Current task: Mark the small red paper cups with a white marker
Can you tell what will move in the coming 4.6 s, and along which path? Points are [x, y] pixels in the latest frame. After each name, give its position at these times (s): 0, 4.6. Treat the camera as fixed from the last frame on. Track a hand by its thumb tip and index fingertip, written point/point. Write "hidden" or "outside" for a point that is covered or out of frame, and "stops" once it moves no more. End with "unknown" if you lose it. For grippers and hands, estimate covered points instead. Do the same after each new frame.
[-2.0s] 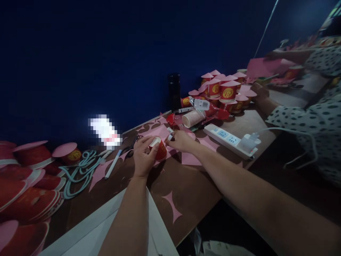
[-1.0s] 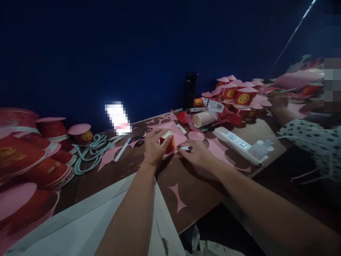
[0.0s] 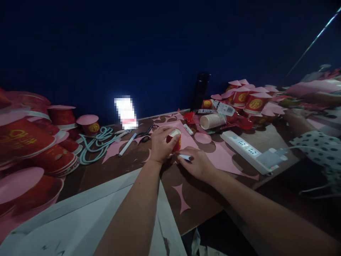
white marker: [185, 157] [176, 122]
left hand: [178, 135]/[177, 129] [179, 135]/[170, 119]
right hand: [180, 157]/[176, 159] [175, 131]/[178, 132]

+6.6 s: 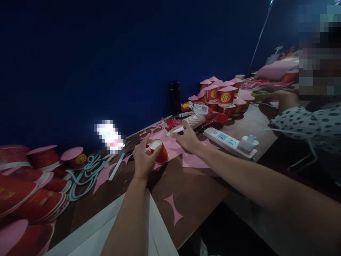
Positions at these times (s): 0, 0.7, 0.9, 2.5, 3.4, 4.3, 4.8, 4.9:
small red paper cup: [159, 151] [158, 152] [157, 151] [76, 164] [80, 181] [119, 157] [137, 146] [139, 146]
white marker: [175, 131] [176, 137] [177, 136] [176, 137] [174, 141] [170, 135] [158, 138] [157, 139]
left hand: [159, 147]/[150, 134] [160, 149]/[150, 136] [161, 150]/[151, 135] [109, 160]/[101, 150] [110, 155]/[99, 150] unknown
right hand: [172, 133]/[172, 132] [170, 136]/[169, 137] [171, 135]/[170, 134] [172, 137]/[170, 137] [169, 141]/[167, 141] [165, 135]/[161, 132] [151, 137]/[152, 136] [150, 137]/[151, 136]

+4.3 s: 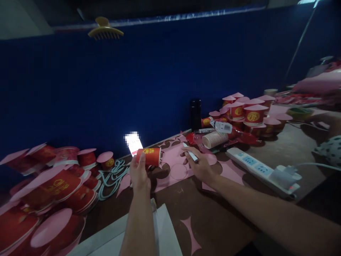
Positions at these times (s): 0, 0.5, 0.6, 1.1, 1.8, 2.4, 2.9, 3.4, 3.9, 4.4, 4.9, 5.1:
small red paper cup: [143, 167] [158, 159] [160, 159] [167, 148] [155, 152] [156, 152] stops
white marker: [191, 153] [178, 153] [177, 154] [181, 153] [178, 156] [171, 164] [171, 165] [172, 162] stops
right hand: [186, 153]/[182, 149] [171, 152]/[172, 150] [171, 152]/[171, 151] [174, 150]/[177, 149] [173, 156]/[170, 148] [167, 166]/[162, 160] [168, 166]/[162, 159] [168, 164]/[164, 159] stops

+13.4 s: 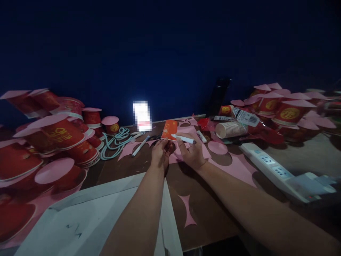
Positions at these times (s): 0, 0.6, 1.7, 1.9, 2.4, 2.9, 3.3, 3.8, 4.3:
left hand: [168, 139]/[167, 140] [168, 138]/[167, 139] [165, 139]/[164, 138] [165, 139]/[164, 137] [163, 139]/[163, 136] [162, 139]/[162, 137] [161, 139]/[161, 138] [160, 139]/[159, 138] [159, 139]/[158, 139]

